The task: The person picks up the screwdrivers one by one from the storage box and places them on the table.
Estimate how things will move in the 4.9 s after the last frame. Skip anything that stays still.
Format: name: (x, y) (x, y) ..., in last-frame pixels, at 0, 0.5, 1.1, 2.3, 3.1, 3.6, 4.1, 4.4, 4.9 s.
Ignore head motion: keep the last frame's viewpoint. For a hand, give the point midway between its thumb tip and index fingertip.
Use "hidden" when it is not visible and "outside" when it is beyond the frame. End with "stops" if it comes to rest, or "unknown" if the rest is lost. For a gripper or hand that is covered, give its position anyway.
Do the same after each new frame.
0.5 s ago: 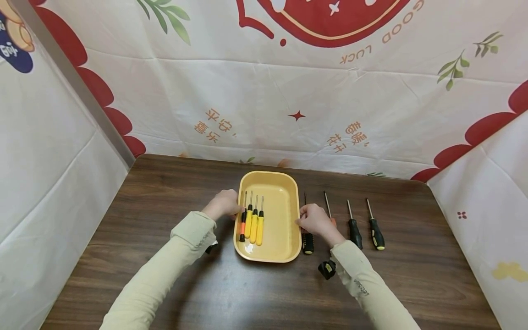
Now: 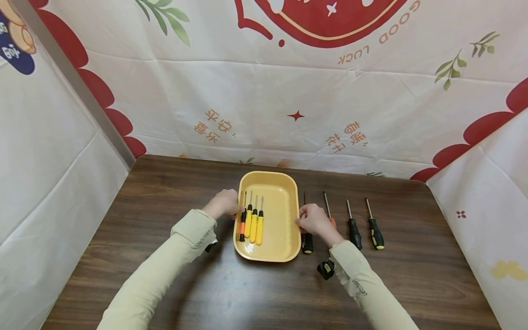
yellow screwdriver with black collar: (260, 222) (260, 222) (260, 222) hidden (264, 224) (266, 221) (264, 217) (262, 211) (252, 205)
left hand: (250, 210) (251, 209) (271, 211) (279, 212) (277, 218) (273, 216) (270, 211) (268, 208) (258, 202)

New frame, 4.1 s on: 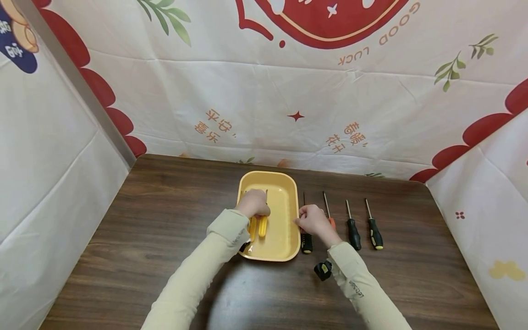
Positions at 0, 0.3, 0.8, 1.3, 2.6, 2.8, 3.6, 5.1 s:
yellow screwdriver with black collar: (264, 216) (262, 211) (252, 205) (236, 200) (218, 211) (217, 213) (220, 216) (221, 216)
left hand: (270, 211) (268, 208) (258, 201) (241, 198) (225, 211) (225, 213) stops

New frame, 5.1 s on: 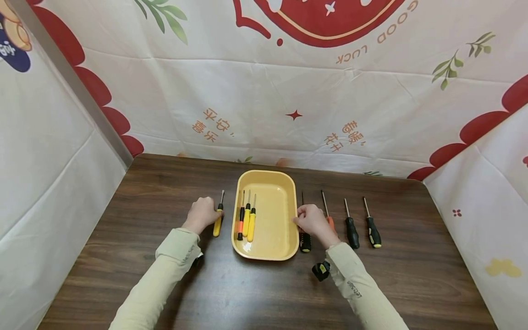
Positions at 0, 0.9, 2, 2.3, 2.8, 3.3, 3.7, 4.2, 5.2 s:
left hand: (227, 214) (254, 197) (265, 211) (265, 211) (264, 212) (269, 217) stops

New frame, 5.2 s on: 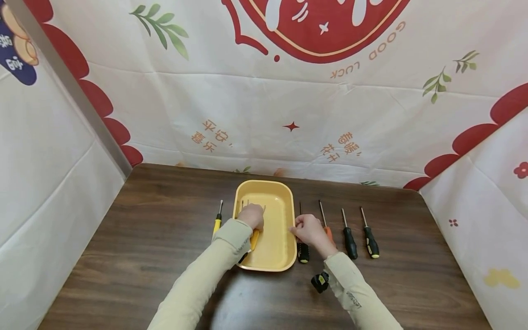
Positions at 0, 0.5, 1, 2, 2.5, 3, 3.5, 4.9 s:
yellow screwdriver with black collar: (258, 229) (257, 229) (258, 224) (238, 208) (219, 206) (203, 207) (198, 214) (199, 220)
left hand: (268, 227) (267, 224) (265, 217) (245, 205) (227, 204) (212, 207) (207, 213) (208, 219)

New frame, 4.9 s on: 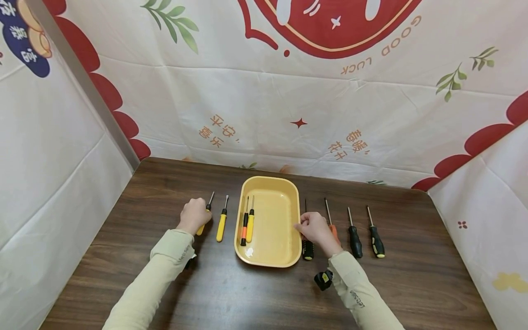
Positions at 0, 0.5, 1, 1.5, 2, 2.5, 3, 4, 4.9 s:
left hand: (214, 215) (214, 215) (219, 210) (243, 203) (267, 205) (267, 208) (266, 212) (269, 209) (271, 213)

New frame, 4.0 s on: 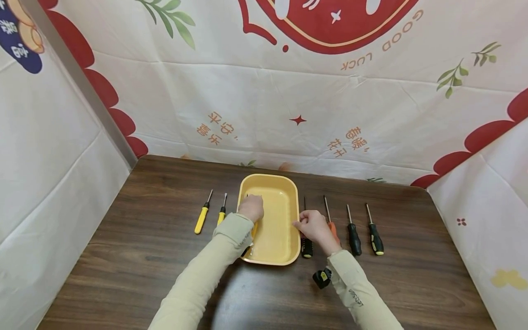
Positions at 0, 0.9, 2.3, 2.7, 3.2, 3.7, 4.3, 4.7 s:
yellow screwdriver with black collar: (256, 222) (258, 221) (235, 199) (219, 197) (199, 198) (188, 201) (186, 205) (187, 205)
left hand: (268, 207) (270, 211) (244, 194) (229, 194) (209, 197) (198, 201) (196, 205) (196, 206)

